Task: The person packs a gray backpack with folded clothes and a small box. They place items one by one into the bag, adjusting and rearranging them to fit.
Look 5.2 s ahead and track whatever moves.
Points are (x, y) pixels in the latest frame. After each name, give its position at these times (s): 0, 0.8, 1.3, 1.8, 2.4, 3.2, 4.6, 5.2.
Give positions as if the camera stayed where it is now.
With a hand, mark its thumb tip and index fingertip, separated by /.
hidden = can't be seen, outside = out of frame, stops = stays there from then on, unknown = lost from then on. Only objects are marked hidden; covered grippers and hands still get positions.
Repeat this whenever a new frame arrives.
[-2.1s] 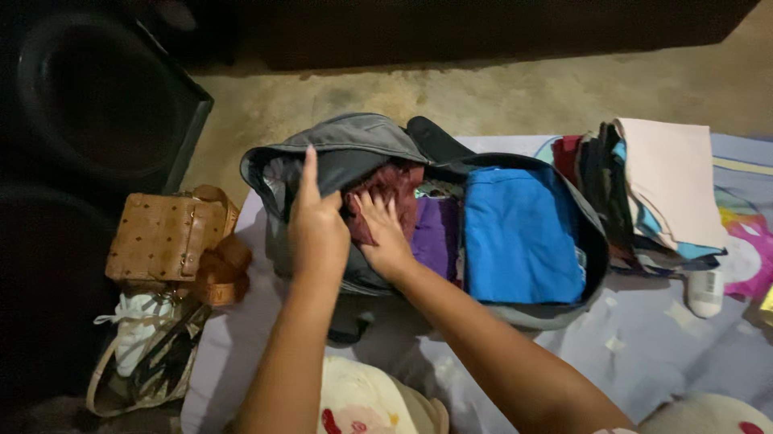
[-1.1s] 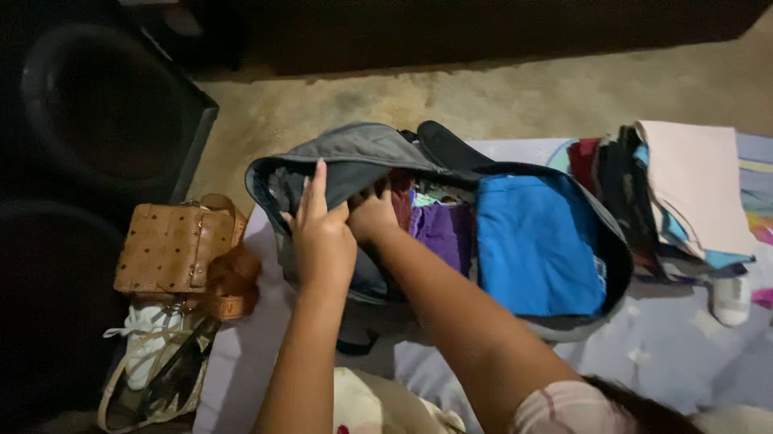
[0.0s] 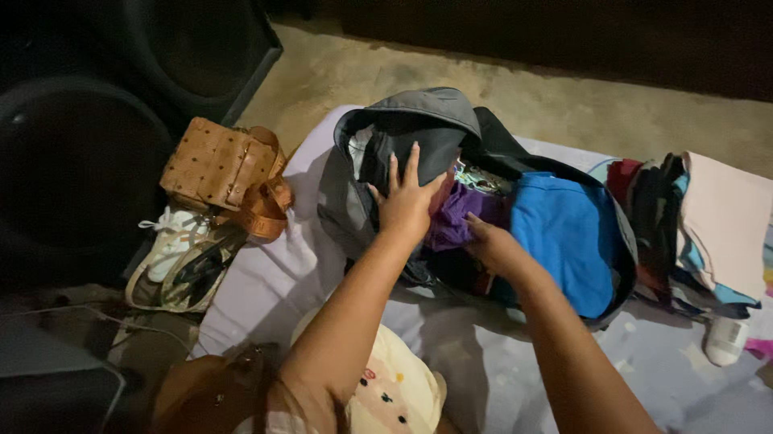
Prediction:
gray backpack: (465, 217) (463, 212) (471, 208) (466, 209) (466, 209) (466, 209) (472, 207) (464, 187)
purple shorts: (463, 217) (489, 181) (475, 175) (520, 219) (604, 194) (534, 260) (481, 165) (434, 177)
left hand: (420, 203)/(446, 177) (398, 166)/(416, 149) (413, 182)/(433, 164) (501, 155)/(493, 143) (573, 148)/(564, 111) (491, 228)/(490, 206) (400, 166)/(416, 141) (425, 148)/(417, 137)
right hand: (474, 247)/(465, 220) (499, 167)/(494, 154) (496, 172)/(493, 150) (579, 181)/(536, 172) (647, 193)/(626, 172) (574, 249)/(569, 228) (498, 163)/(489, 141) (370, 179)/(381, 156)

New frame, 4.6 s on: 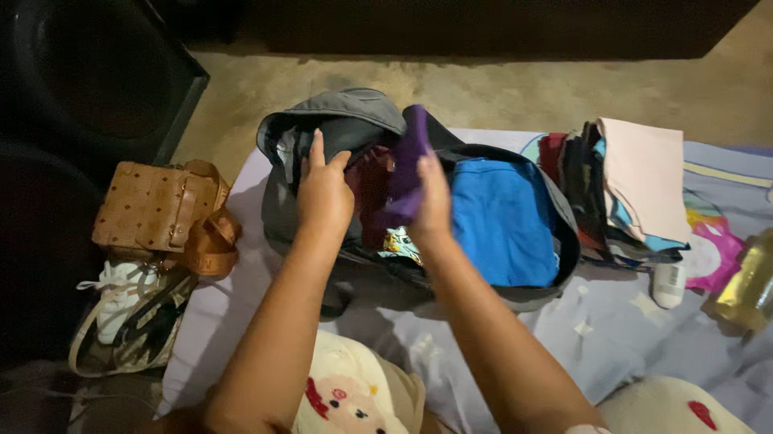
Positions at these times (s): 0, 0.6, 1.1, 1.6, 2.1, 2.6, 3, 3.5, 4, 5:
gray backpack: (405, 211) (389, 194) (395, 198) (403, 201) (408, 207) (407, 208) (406, 212) (407, 217) (407, 217) (399, 189)
purple shorts: (408, 169) (377, 186) (375, 179) (391, 191) (391, 191) (391, 191) (391, 191) hidden hidden hidden
mint cartoon-print garment: (401, 244) (401, 244) (401, 244) (410, 210) (417, 209) (421, 198) (467, 201) (453, 211) (488, 237) (379, 183)
left hand: (335, 182)/(346, 154) (353, 160)/(345, 151) (365, 168)/(358, 160) (380, 199)/(390, 171) (375, 201)/(394, 178) (376, 204)/(394, 181) (382, 204)/(397, 177) (428, 169)/(437, 167) (417, 198)/(417, 186) (340, 183)/(351, 160)
right hand: (426, 165)/(417, 144) (314, 198)/(322, 173) (328, 197)/(329, 167) (440, 236)/(441, 216) (420, 248)/(422, 225) (437, 222)/(430, 207) (497, 174)/(482, 168) (488, 193)/(474, 177) (495, 201)/(458, 185) (333, 207)/(339, 182)

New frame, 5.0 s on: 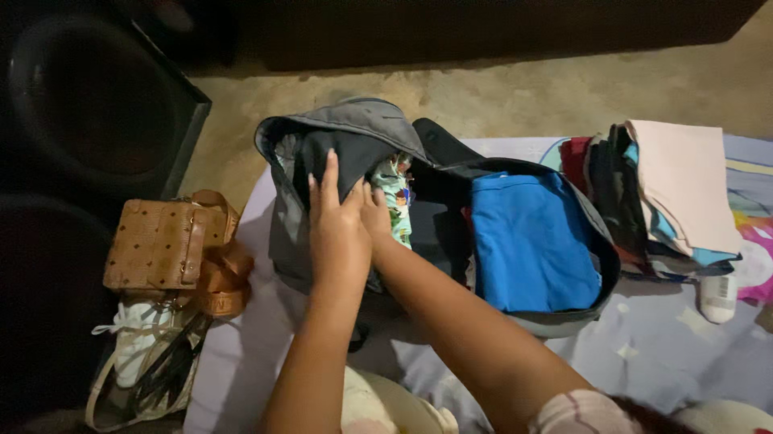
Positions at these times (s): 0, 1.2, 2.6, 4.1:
mint cartoon-print garment: (393, 199) (401, 192) (412, 226) (412, 226)
bright blue folded garment: (533, 242) (533, 242) (533, 242) (479, 232)
left hand: (352, 208)/(361, 181) (348, 214)/(363, 175) (372, 213)/(384, 178) (466, 234)/(452, 217)
right hand: (344, 225)/(348, 197) (349, 214)/(355, 181) (448, 262)/(442, 220) (610, 250)/(592, 204)

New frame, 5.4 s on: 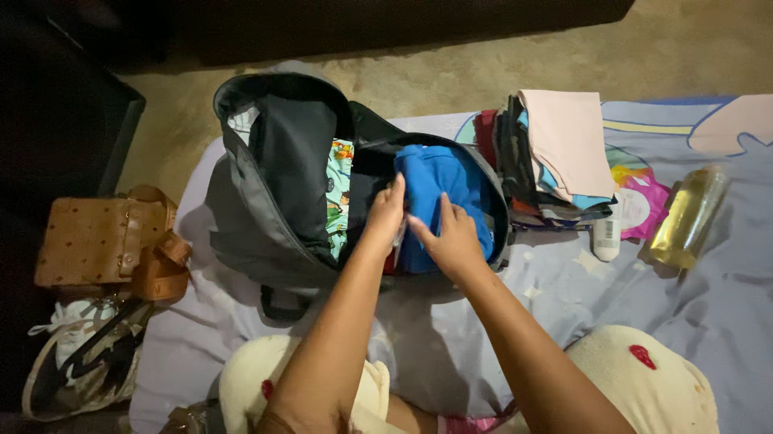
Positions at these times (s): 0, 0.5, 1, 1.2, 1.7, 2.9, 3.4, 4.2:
bright blue folded garment: (441, 203) (443, 177) (444, 193) (446, 174) (446, 184) (571, 107) (614, 78) (568, 126)
red folded garment: (391, 257) (394, 235) (413, 226) (430, 221) (417, 219) (509, 157) (546, 134) hidden
white folded garment: hidden (415, 202) (422, 218) (438, 198) (429, 211) (568, 107) hidden hidden
green folded garment: hidden hidden (398, 252) (410, 237) (406, 218) (374, 216) (376, 212) (372, 218)
left hand: (401, 178)/(413, 196) (394, 226)/(394, 221) (388, 211)/(404, 217) (403, 217)/(399, 220) (424, 220)/(408, 209) (405, 219)/(391, 189) (412, 216)/(389, 184) (535, 170)/(529, 136)
right hand: (416, 223)/(448, 195) (444, 215)/(459, 190) (428, 237)/(454, 181) (454, 227)/(476, 172) (421, 238)/(464, 191) (588, 138)/(565, 152) (560, 119)/(591, 89) (530, 164)/(549, 126)

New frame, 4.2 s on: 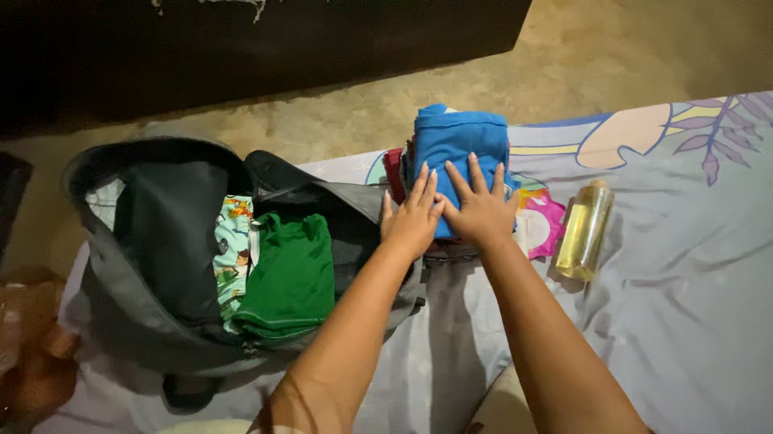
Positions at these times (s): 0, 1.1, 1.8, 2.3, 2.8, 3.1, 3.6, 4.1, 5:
bright blue folded garment: (461, 163) (464, 161) (464, 161) (464, 161) (464, 164) (455, 166) (311, 260) (294, 277) (280, 269)
green folded garment: (287, 275) (269, 266) (231, 306) (231, 306) (231, 306) (231, 306) (231, 306) hidden hidden
left hand: (441, 205)/(432, 173) (299, 252)/(285, 228) (337, 273)/(320, 237) (342, 269)/(326, 235) (394, 200)/(408, 195) (394, 174)/(423, 172) (303, 255)/(316, 234) (279, 280)/(277, 252) (298, 258)/(283, 232)
right hand: (437, 200)/(448, 163) (291, 248)/(303, 222) (353, 290)/(366, 242) (370, 249)/(372, 217) (452, 197)/(454, 182) (482, 170)/(469, 174) (363, 224)/(364, 205) (312, 260)/(330, 225) (303, 266)/(309, 236)

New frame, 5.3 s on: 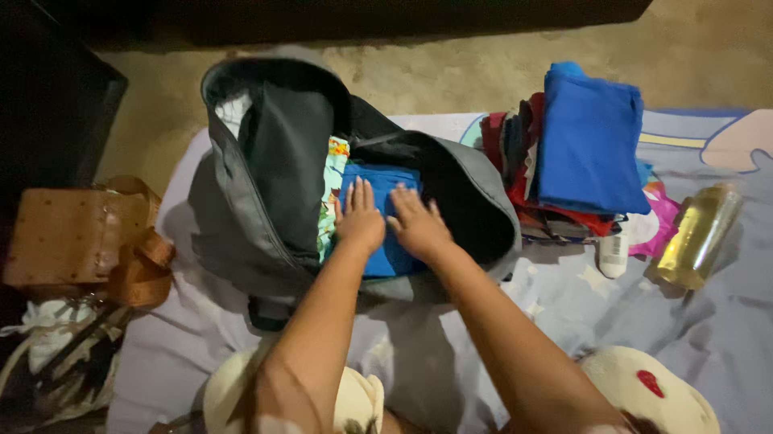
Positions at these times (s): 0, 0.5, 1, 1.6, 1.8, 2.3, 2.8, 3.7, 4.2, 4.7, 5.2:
royal blue folded garment: (591, 142) (591, 142) (591, 142) (591, 142) (591, 133) (526, 171) (411, 219) (376, 214) stops
left hand: (382, 207)/(367, 177) (392, 209)/(399, 180) (420, 231)/(394, 187) (474, 210)/(466, 180) (497, 190)/(507, 183) (481, 155)/(502, 154) (382, 224)/(399, 214) (351, 225)/(353, 201) (369, 207)/(363, 177) (377, 209)/(366, 179) (396, 222)/(390, 194)
right hand: (392, 220)/(399, 187) (458, 216)/(468, 169) (424, 279)/(429, 224) (533, 187)/(571, 136) (572, 165)/(580, 154) (538, 207)/(535, 172) (449, 195)/(424, 197) (389, 200)/(406, 185) (385, 202)/(400, 166) (379, 216)/(392, 186) (426, 209)/(432, 166)

